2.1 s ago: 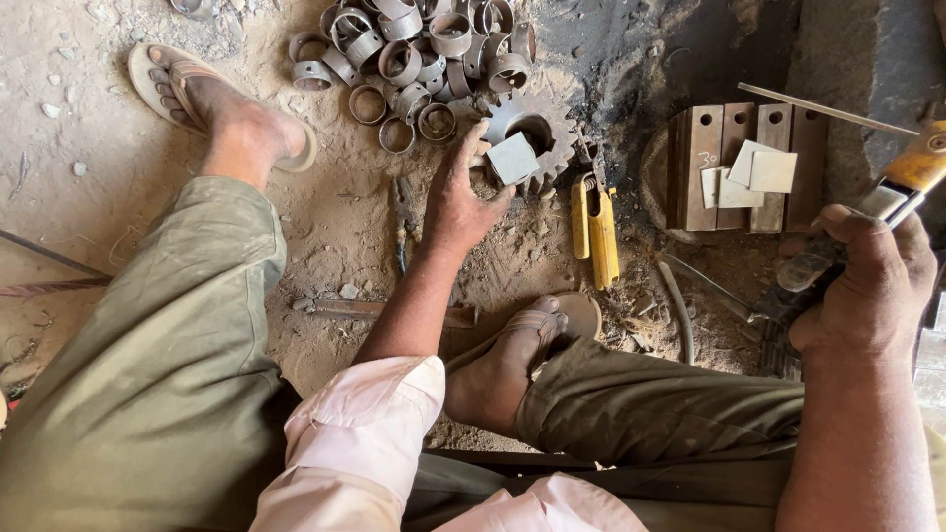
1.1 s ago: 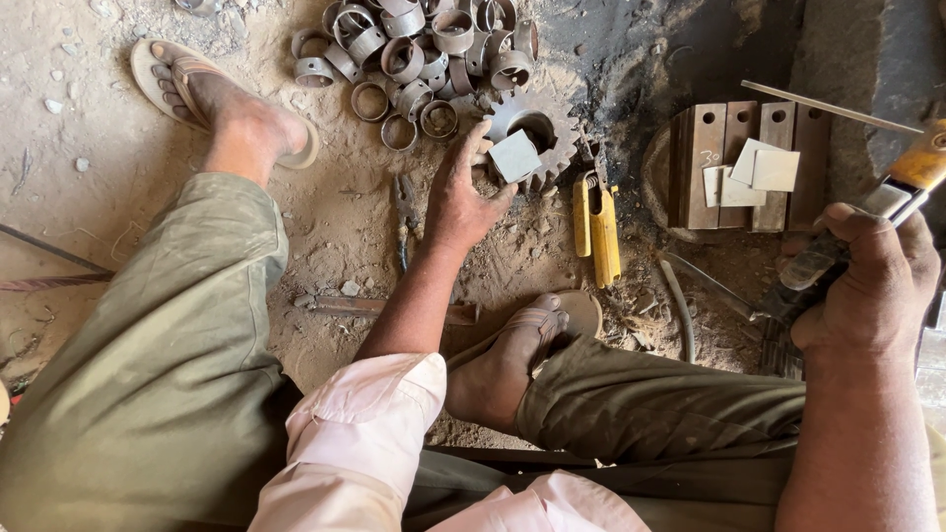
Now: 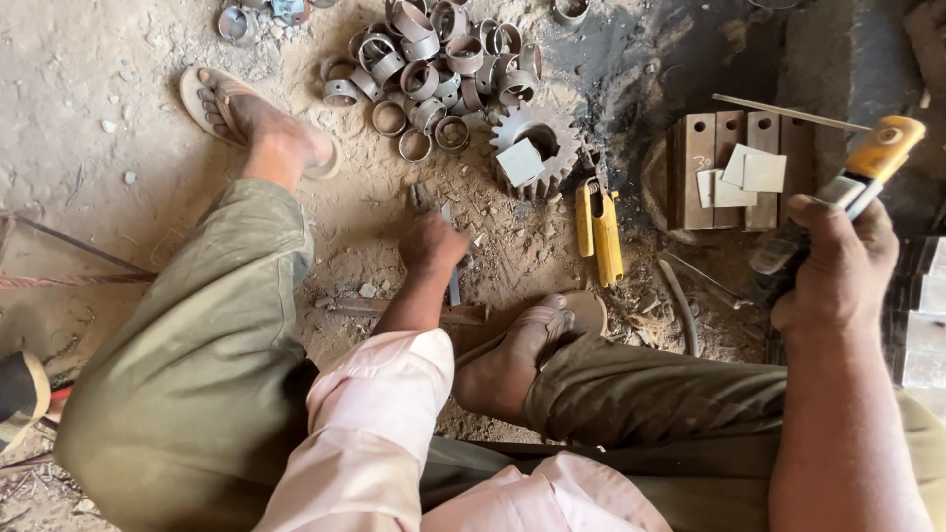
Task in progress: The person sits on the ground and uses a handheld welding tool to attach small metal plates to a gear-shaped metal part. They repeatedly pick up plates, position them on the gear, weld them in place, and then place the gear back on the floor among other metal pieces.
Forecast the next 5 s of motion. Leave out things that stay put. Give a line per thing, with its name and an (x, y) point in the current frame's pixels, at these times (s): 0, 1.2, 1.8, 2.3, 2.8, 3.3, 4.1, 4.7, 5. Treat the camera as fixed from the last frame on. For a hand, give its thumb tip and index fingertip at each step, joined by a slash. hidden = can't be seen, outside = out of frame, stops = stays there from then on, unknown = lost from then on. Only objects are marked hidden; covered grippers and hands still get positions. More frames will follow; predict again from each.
yellow welding electrode holder: (848, 192) (635, 170) (627, 171) (622, 175) (620, 173) (660, 166) (625, 181) stops
flat metal strip: (451, 251) (516, 109) (521, 99) (526, 101) (527, 97) (515, 99) (508, 89) (513, 91) (514, 94)
left hand: (458, 221)/(437, 221) (531, 112)/(519, 104) (533, 113)/(525, 103) (538, 111)/(531, 103) (530, 115)/(529, 98) (524, 114)/(514, 105) (523, 105)/(501, 86) (529, 101)/(522, 92) (525, 98)/(509, 83)
right hand: (801, 205)/(819, 204) (599, 213)/(664, 138) (587, 218)/(650, 140) (585, 223)/(646, 146) (587, 221)/(643, 145) (614, 209)/(673, 146) (592, 220)/(645, 152) (577, 221)/(632, 148) (595, 222)/(639, 146)

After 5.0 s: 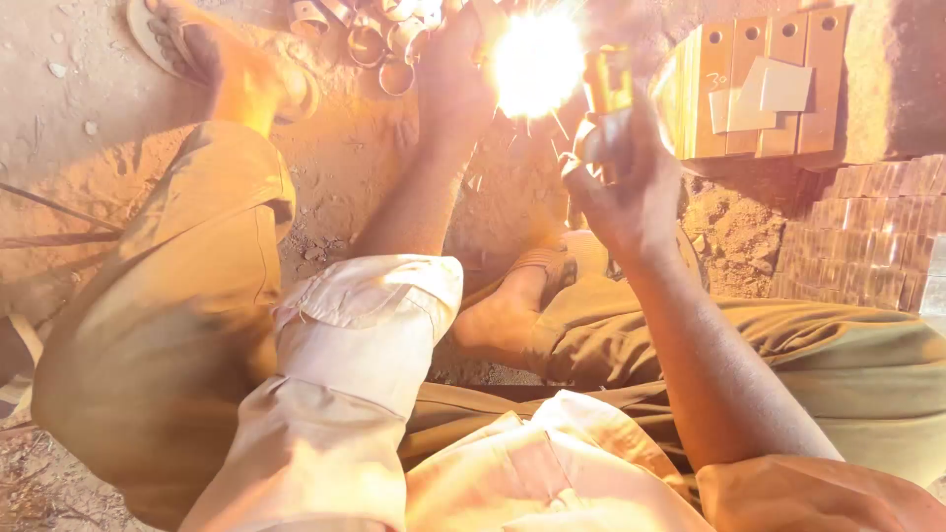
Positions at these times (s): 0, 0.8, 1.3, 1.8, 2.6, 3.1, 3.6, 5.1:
yellow welding electrode holder: (608, 115) (528, 204) (527, 196) (530, 194) (597, 151) (597, 151) (594, 149) (563, 112)
flat metal strip: (492, 28) (491, 36) (490, 39) (493, 36) (482, 39) (487, 40) (481, 45) hidden
left hand: (506, 32)/(489, 15) (509, 38)/(497, 34) (508, 40)/(494, 29) (510, 40)/(485, 16) (502, 44)/(491, 40) (506, 43)/(497, 37) (501, 48)/(492, 39) (494, 131)/(490, 127)
right hand: (579, 165)/(627, 77) (536, 238)/(516, 162) (539, 233)/(520, 157) (544, 229)/(525, 158) (576, 201)/(616, 118) (571, 199)/(600, 120) (576, 202)/(608, 115) (538, 171)/(581, 73)

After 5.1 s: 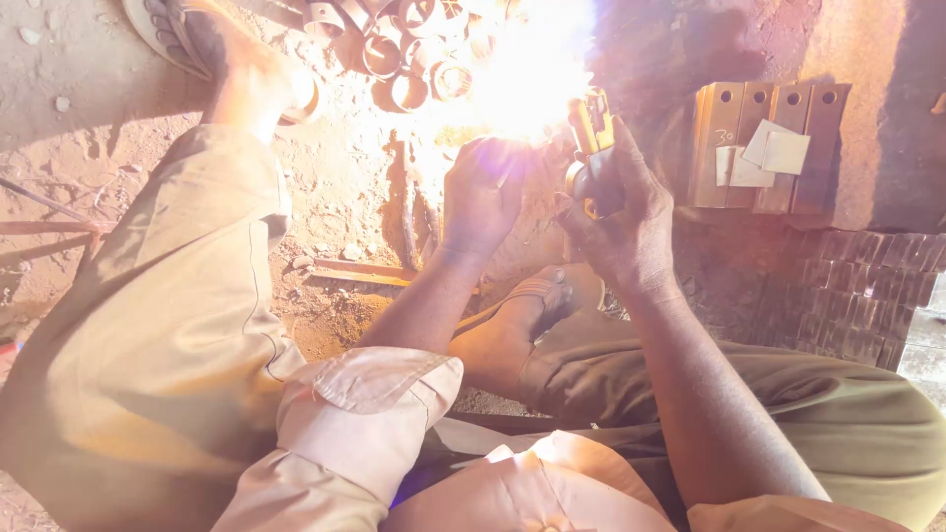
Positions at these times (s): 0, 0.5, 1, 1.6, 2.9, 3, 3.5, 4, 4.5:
yellow welding electrode holder: (594, 148) (597, 148) (600, 148) (764, 151) (784, 158) (786, 159) (777, 162) (719, 148) (709, 146)
small square metal plate: (537, 129) (537, 129) (537, 129) (537, 129) (541, 127) (540, 127) (522, 90) outside outside
flat metal strip: hidden hidden (503, 168) (487, 197) stops
dark-handled pliers: (414, 199) (414, 199) (414, 199) (408, 184) (509, 220) (510, 220) (497, 193) outside (447, 206)
left hand: (521, 157)/(519, 154) (519, 148)/(517, 146) (522, 150)/(518, 146) (472, 202)/(441, 177) (499, 232)/(495, 239) (499, 231)/(496, 235) (495, 204)/(491, 205) outside (457, 220)/(451, 218)
right hand: (563, 202)/(616, 113) (565, 198)/(620, 109) (564, 194)/(624, 110) (698, 196)/(762, 129) (722, 201)/(793, 126) (722, 202)/(792, 127) (719, 197)/(773, 130) (668, 186)/(716, 131) (660, 181)/(708, 124)

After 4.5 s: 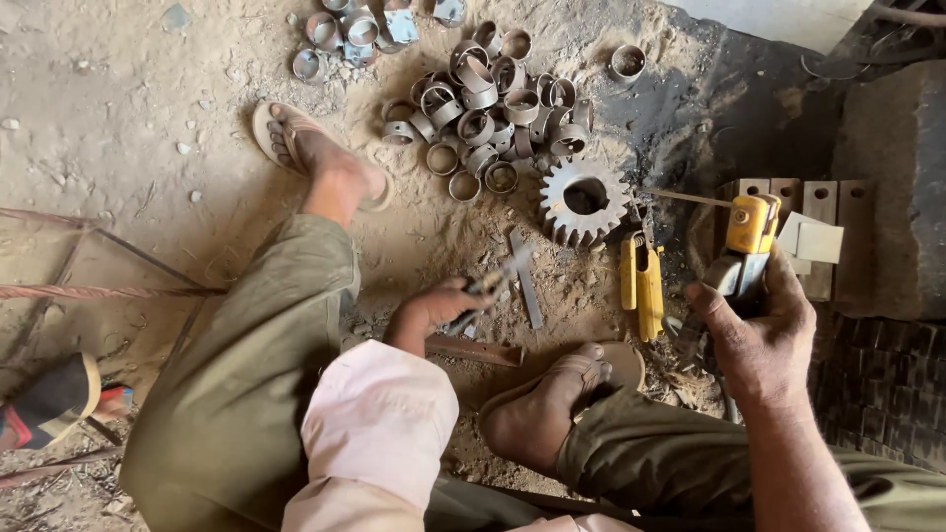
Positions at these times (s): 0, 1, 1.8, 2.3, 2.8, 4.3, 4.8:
yellow welding electrode holder: (742, 257) (768, 242) (770, 256) (718, 172) (686, 117) (714, 126) (714, 126)
small square metal plate: (819, 242) (819, 242) (819, 242) (819, 242) (819, 242) (819, 242) (751, 222)
short steel ring: (501, 179) (545, 194) (584, 214) stops
left hand: (494, 297)/(487, 293) (546, 211)/(537, 203) (580, 262)/(539, 204) (592, 295)/(561, 231) (565, 299)/(544, 265) (532, 207)/(521, 176) (514, 260)/(492, 230)
right hand: (693, 288)/(740, 234) (724, 279)/(766, 225) (744, 292)/(790, 286) (721, 204)/(744, 171) (675, 137)/(700, 122) (541, 455)/(541, 414) (736, 225)/(770, 223)

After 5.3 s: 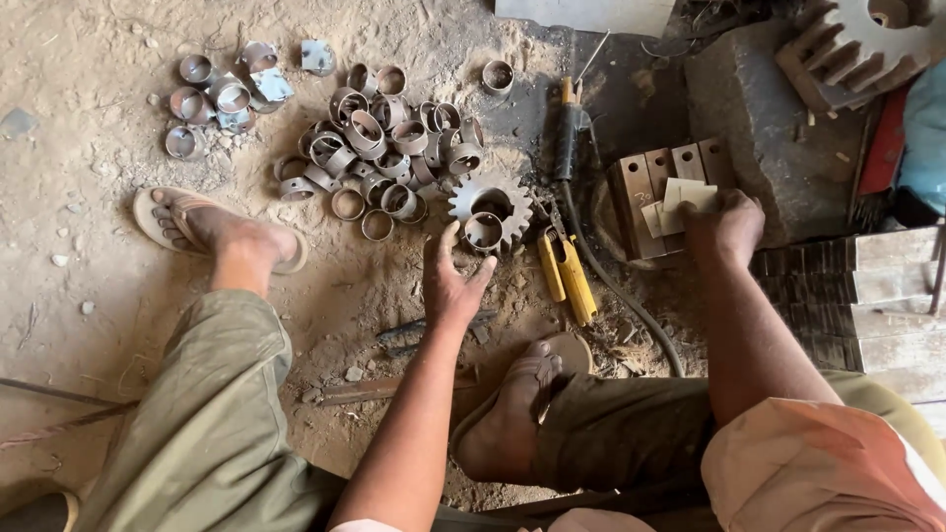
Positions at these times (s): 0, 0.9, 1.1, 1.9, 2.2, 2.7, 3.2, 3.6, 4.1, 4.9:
small square metal plate: (699, 198) (487, 236) (488, 236) (487, 235) stops
left hand: (494, 259)/(450, 221) (466, 250)/(461, 237) (467, 252)/(462, 238) (467, 252)/(458, 237) (467, 252)/(459, 235) (465, 250)/(458, 231) (466, 251)/(459, 229) (465, 251)/(459, 229) (460, 248)/(452, 228) (411, 279)/(400, 280)
right hand: (687, 209)/(714, 202) (507, 232)/(509, 233) (508, 231)/(509, 232) (509, 231)/(506, 231) (506, 234)/(503, 231) (500, 240)/(499, 230) (494, 254)/(494, 216) (493, 256)/(494, 217) (503, 250)/(507, 207) (551, 158)/(588, 132)

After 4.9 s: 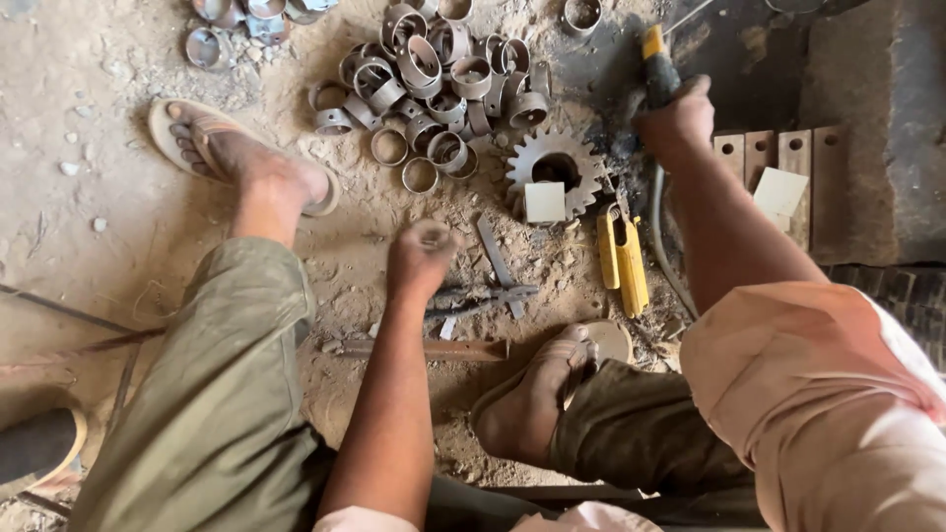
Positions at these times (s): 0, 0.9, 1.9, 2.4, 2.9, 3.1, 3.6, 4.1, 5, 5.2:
yellow welding electrode holder: (661, 81) outside (726, 221) (680, 241) (669, 241) (667, 243) (663, 251) (668, 237) stops
flat metal strip: (500, 266) (449, 245) (535, 160) (532, 150) (539, 152) (541, 154) (535, 145) (530, 136) (537, 139) (539, 142)
left hand: (457, 235)/(445, 234) (433, 225)/(438, 222) (539, 157)/(536, 149) (539, 147)/(528, 144) (547, 148)/(535, 145) (549, 150)/(539, 144) (544, 145)/(526, 153) (536, 145)/(510, 129) (544, 139)/(532, 139) (543, 141)/(533, 139)
right hand: (631, 121)/(681, 95) (884, 310)/(898, 280) (656, 268)/(720, 203) (619, 293)/(694, 206) (614, 291)/(687, 207) (611, 291)/(683, 209) (616, 294)/(679, 210) (614, 287)/(682, 204) (611, 294)/(679, 206) (608, 285)/(670, 207)

